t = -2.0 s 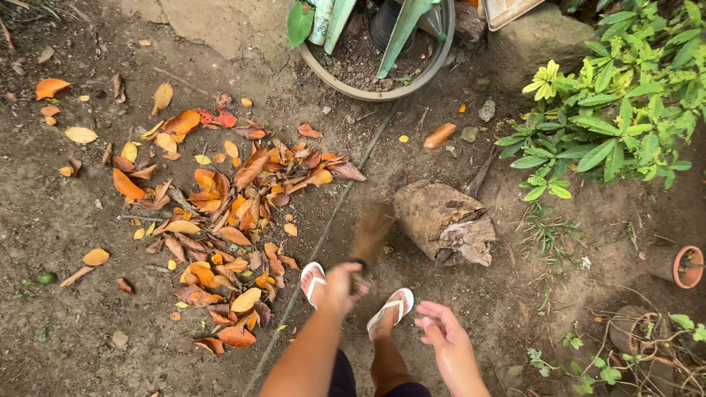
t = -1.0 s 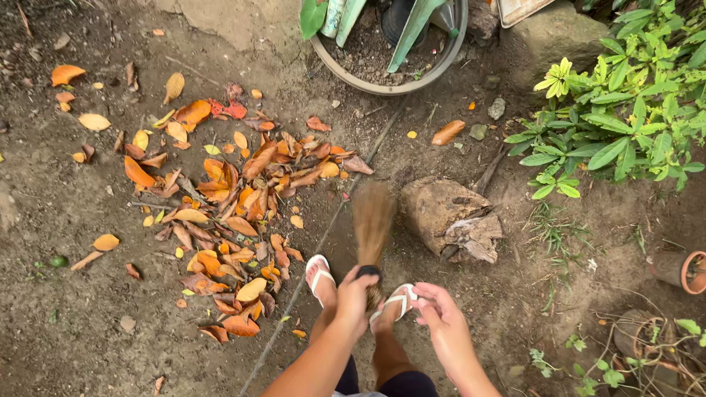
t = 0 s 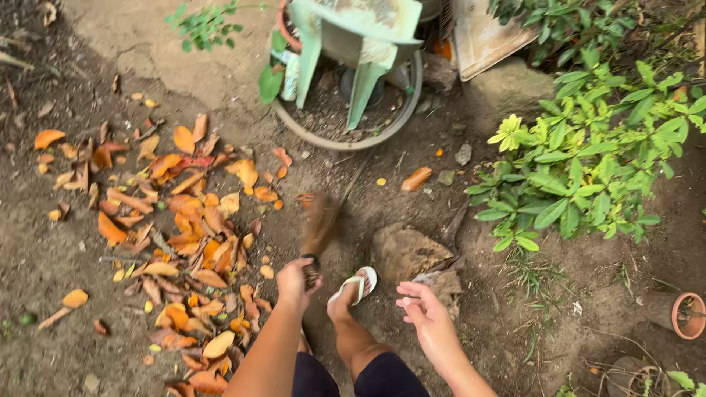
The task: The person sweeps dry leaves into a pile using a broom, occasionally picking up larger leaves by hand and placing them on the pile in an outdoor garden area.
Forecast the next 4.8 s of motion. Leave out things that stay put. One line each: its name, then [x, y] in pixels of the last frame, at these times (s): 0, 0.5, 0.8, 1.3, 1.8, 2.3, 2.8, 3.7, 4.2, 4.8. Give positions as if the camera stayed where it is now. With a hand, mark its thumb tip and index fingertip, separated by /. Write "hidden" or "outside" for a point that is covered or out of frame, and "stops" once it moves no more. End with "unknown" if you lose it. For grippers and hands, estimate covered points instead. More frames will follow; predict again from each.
stick broom with black band: [317, 237] [474, 172] [465, 173] [480, 150] [474, 169] [407, 221] [327, 222] [319, 211] [221, 180] [214, 209]
pile of dry orange and brown leaves: [182, 237] [182, 237] [182, 237] [182, 237] [182, 237] [182, 237] [182, 237] [182, 237] [147, 222] [56, 224]
left hand: [315, 262]/[317, 265] [460, 191]/[461, 194] [453, 184]/[453, 187] [471, 175]/[466, 171] [460, 192]/[459, 196] [404, 257]/[399, 251] [351, 250]/[343, 244] [307, 222]/[310, 223] [230, 227]/[228, 217] [224, 257]/[216, 243]
right hand: [408, 304]/[400, 287] [467, 260]/[460, 249] [497, 254]/[490, 242] [496, 250]/[488, 240] [502, 249]/[493, 239] [460, 247]/[450, 239] [408, 243]/[401, 233] [339, 242]/[336, 231] [326, 233]/[323, 223] [328, 238]/[325, 228]

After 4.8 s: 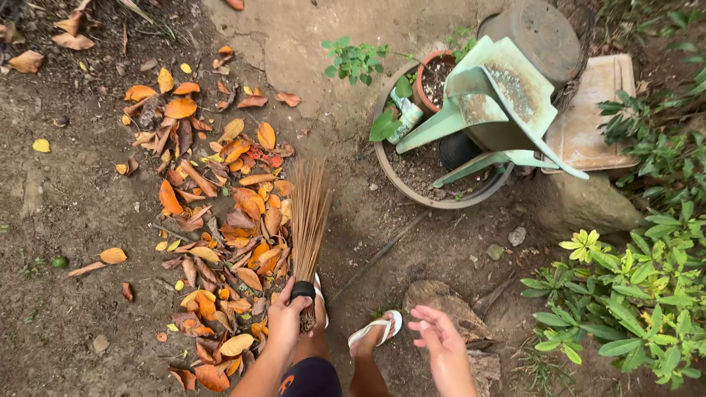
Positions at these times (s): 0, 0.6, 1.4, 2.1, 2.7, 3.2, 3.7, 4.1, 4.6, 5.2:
stick broom with black band: [307, 245] [266, 207] [253, 287] [349, 376] [296, 247] [363, 301] outside [306, 310] outside outside
pile of dry orange and brown leaves: [221, 226] [221, 226] [221, 226] [221, 226] [238, 287] [247, 268] [247, 268] [244, 301] [264, 362] [243, 395]
left hand: [307, 300]/[298, 279] [275, 254]/[274, 243] [286, 322]/[273, 310] [371, 354]/[373, 355] [337, 259]/[340, 253] [378, 275]/[373, 275] [385, 374]/[368, 381] [351, 304]/[345, 297] outside outside
right hand: [425, 323]/[419, 307] [402, 297]/[393, 283] [351, 261]/[336, 250] [377, 240]/[365, 240] [377, 241]/[367, 242] [369, 265]/[358, 266] [354, 306]/[345, 306] [357, 313]/[347, 312] [361, 357]/[352, 355] [339, 388]/[332, 387]

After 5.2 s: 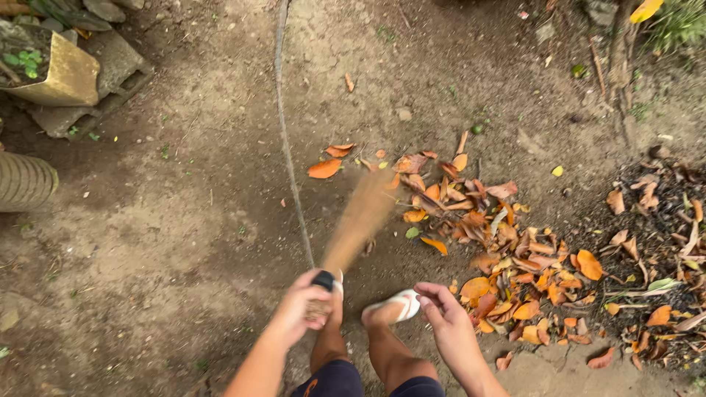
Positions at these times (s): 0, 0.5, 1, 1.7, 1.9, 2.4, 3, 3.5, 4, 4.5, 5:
stick broom with black band: [347, 243] [349, 220] [246, 240] [291, 247] [344, 269] [329, 206] [480, 246] [359, 174] [445, 207] [382, 134] [381, 140]
pile of dry orange and brown leaves: [485, 237] [477, 238] [488, 241] [488, 241] [488, 241] [488, 241] [555, 240] [568, 246] [572, 229] [564, 231] [564, 231]
left hand: [323, 294]/[323, 269] [359, 257]/[351, 247] [269, 286]/[251, 272] [302, 299]/[295, 283] [376, 312]/[370, 306] [330, 257]/[326, 242] [444, 272]/[445, 263] [379, 204]/[379, 207] [408, 227]/[409, 215] [387, 173]/[378, 160] [376, 183]/[364, 170]
right hand: [424, 299]/[417, 286] [435, 301]/[428, 289] [411, 297]/[405, 286] [424, 304]/[421, 291] [430, 308]/[426, 295] [461, 305]/[455, 293] [510, 301]/[502, 289] [502, 281]/[497, 269] [488, 262]/[485, 249] [480, 251]/[475, 242] [483, 247]/[480, 238]

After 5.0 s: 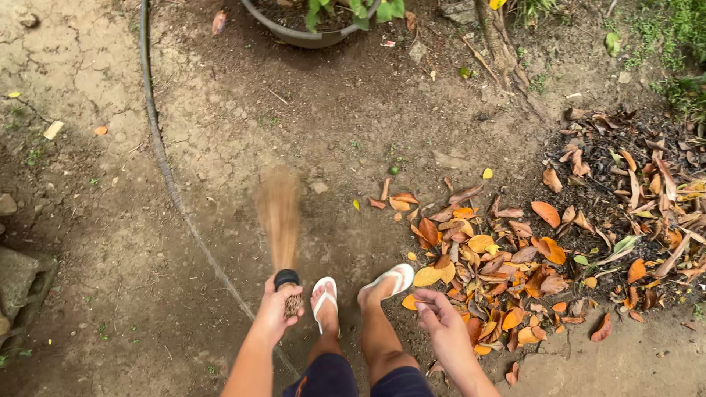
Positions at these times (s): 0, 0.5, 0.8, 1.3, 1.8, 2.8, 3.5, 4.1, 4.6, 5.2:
stick broom with black band: [282, 240] [414, 257] [312, 218] [442, 237] [316, 213] [507, 178] [418, 185] [450, 188] [477, 188] [422, 210]
pile of dry orange and brown leaves: [485, 265] [499, 274] [514, 271] [551, 265] [516, 264] [544, 239] [518, 217] [551, 210] [552, 215] [575, 226]
left hand: [298, 290]/[284, 274] [366, 295]/[374, 275] [319, 261]/[306, 248] [403, 267]/[404, 252] [348, 215]/[346, 220] [494, 194]/[488, 199] [421, 172]/[422, 169] [424, 173]/[426, 173] [469, 168]/[463, 169] [378, 196]/[396, 189]
right hand: [421, 308]/[416, 295] [435, 303]/[428, 292] [457, 304]/[451, 292] [486, 308]/[477, 293] [457, 290]/[453, 278] [440, 295]/[444, 287] [409, 253]/[415, 249] [414, 243]/[421, 241] [391, 264]/[400, 262] [389, 279]/[401, 277]

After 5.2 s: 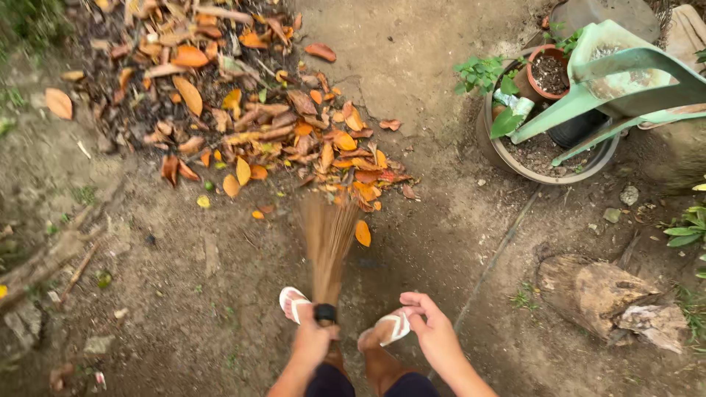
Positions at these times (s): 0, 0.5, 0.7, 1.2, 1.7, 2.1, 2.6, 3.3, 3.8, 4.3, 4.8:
stick broom with black band: [327, 270] [318, 244] [325, 241] [364, 221] [237, 108] [218, 101] [396, 214] [368, 183] [378, 229] [357, 166] [338, 132]
pile of dry orange and brown leaves: [296, 138] [286, 137] [289, 123] [289, 123] [261, 81] [239, 84] [239, 84] [248, 81] [221, 90] stops
left hand: [332, 327]/[316, 305] [302, 267]/[304, 268] [338, 285]/[329, 265] [350, 232]/[349, 233] [229, 148]/[222, 139] [211, 146]/[219, 141] [396, 260]/[387, 243] [358, 216]/[355, 213] [361, 229]/[369, 234] [355, 196]/[354, 201] [311, 143]/[312, 143]
right hand: [411, 316]/[403, 299] [447, 330]/[442, 316] [451, 326]/[445, 310] [426, 270]/[422, 259] [392, 248]/[388, 236] [386, 232]/[383, 222] [447, 269]/[441, 256] [498, 297]/[490, 280] [464, 256]/[457, 243] [421, 214]/[415, 204] [414, 196]/[409, 184]

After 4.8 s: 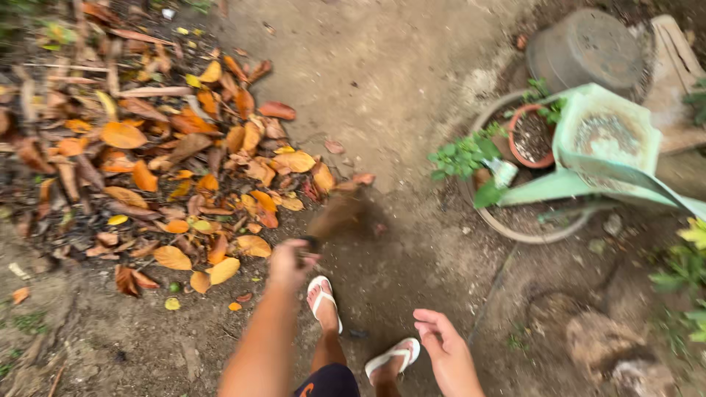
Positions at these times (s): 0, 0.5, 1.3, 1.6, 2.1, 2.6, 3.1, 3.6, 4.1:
stick broom with black band: [329, 226] [170, 192] [207, 247] [245, 234] [418, 231] [318, 171] [419, 157] [318, 141] [230, 109]
pile of dry orange and brown leaves: [193, 165] [170, 160] [174, 169] [174, 169] [174, 169] [174, 169] [174, 169] [201, 182] [205, 152]
left hand: [301, 245]/[302, 242] [158, 238]/[157, 229] [222, 312]/[209, 288] [261, 295]/[260, 280] [425, 248]/[428, 247] [320, 199]/[315, 202] [428, 185]/[428, 185] [299, 154]/[302, 157] [245, 142]/[241, 144]
right hand: [425, 333]/[418, 314] [408, 302]/[400, 284] [431, 306]/[423, 287] [441, 298]/[431, 280] [464, 251]/[455, 239] [485, 218]/[476, 208] [472, 172]/[460, 165] [454, 172]/[444, 165] [418, 128]/[406, 122]

